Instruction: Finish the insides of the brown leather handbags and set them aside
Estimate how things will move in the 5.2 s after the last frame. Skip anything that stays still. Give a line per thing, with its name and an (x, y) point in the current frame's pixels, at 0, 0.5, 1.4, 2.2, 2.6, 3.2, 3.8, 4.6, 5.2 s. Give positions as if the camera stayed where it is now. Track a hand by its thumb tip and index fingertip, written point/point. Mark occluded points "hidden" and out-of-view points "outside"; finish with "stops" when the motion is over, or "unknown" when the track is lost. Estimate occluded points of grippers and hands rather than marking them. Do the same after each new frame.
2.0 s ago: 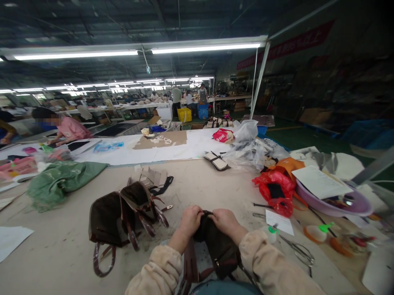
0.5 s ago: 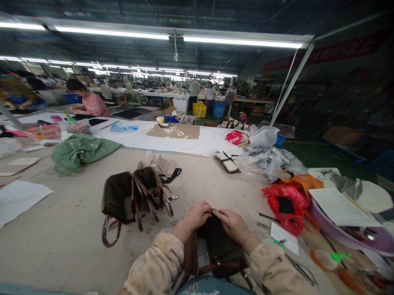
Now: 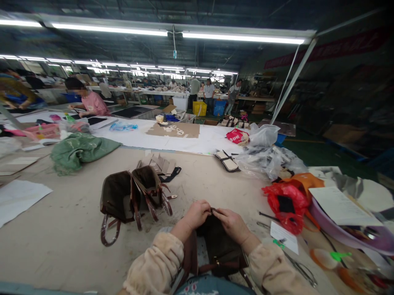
right hand: (222, 219)/(212, 212) (218, 212)/(216, 209) (216, 211)/(211, 210) (215, 209)/(213, 212) (215, 209)/(214, 211) (214, 215)/(212, 213) (215, 211)/(212, 212) stops

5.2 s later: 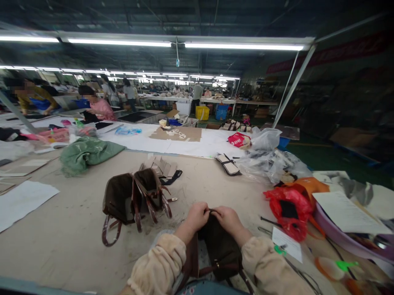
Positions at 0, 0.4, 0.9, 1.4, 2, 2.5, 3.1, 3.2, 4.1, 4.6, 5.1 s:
left hand: (207, 212)/(208, 214) (201, 215)/(205, 205) (195, 216)/(197, 208) (194, 209)/(190, 213) (202, 213)/(202, 210) (203, 213)/(204, 212) (202, 212)/(204, 214) stops

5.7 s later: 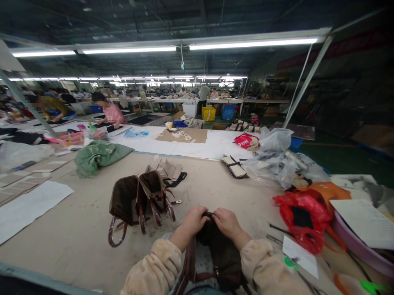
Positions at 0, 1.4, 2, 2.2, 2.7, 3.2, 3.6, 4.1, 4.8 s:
left hand: (207, 219)/(208, 211) (206, 217)/(209, 216) (202, 220)/(207, 214) (203, 219)/(208, 218) (205, 217)/(210, 218) (206, 217)/(209, 219) (205, 216)/(207, 218) (206, 218)/(211, 217) (205, 214)/(207, 217)

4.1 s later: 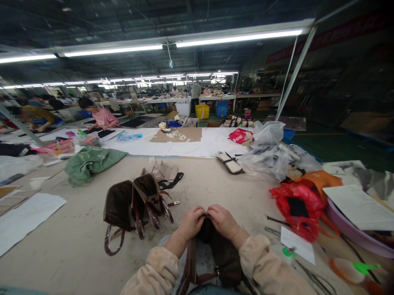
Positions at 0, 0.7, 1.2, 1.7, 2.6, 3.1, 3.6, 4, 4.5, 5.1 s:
left hand: (203, 218)/(208, 217) (201, 214)/(204, 216) (202, 213)/(204, 216) (203, 213)/(205, 215) (202, 213)/(203, 215) (200, 217)/(200, 207) (199, 212)/(201, 208) (197, 211)/(200, 212) stops
right hand: (210, 215)/(208, 217) (209, 215)/(207, 214) (210, 213)/(207, 213) (210, 213)/(208, 214) (208, 216)/(208, 214) (211, 214)/(212, 215) (212, 220)/(211, 205) (203, 218)/(202, 207) (205, 215)/(204, 214) (205, 213)/(205, 214)

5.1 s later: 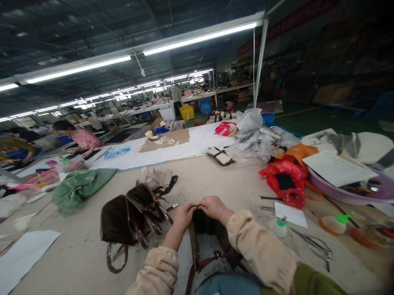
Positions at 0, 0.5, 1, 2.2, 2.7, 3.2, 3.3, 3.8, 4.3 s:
brown leather handbag: (215, 242) (214, 243) (216, 243) (218, 238) (218, 236) (217, 237) (218, 239) (220, 235) (216, 240)
left hand: (195, 208)/(197, 207) (193, 208)/(195, 210) (193, 208)/(196, 210) (195, 204)/(194, 206) (191, 202)/(188, 203) (194, 210)/(195, 211) (194, 216)/(195, 217) (202, 215)/(201, 217) (195, 221)/(194, 222)
right hand: (199, 207)/(200, 208) (197, 207)/(199, 209) (202, 211)/(201, 209) (215, 209)/(216, 209) (214, 205)/(215, 205) (214, 214)/(215, 214) (214, 218)/(216, 219) (218, 216)/(221, 219) (213, 223)/(216, 226)

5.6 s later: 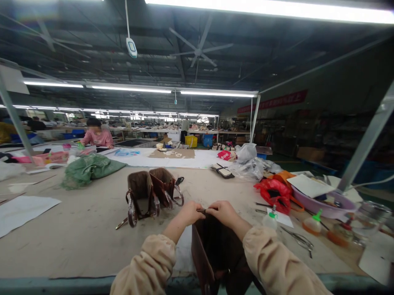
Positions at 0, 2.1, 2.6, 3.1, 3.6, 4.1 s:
brown leather handbag: (220, 254) (216, 226) (224, 237) (219, 239) (216, 247) (218, 244)
metal scissors: (297, 238) hidden hidden hidden (224, 220) (224, 218)
left hand: (204, 217)/(203, 215) (208, 210)/(205, 214) (209, 212)/(205, 213) stops

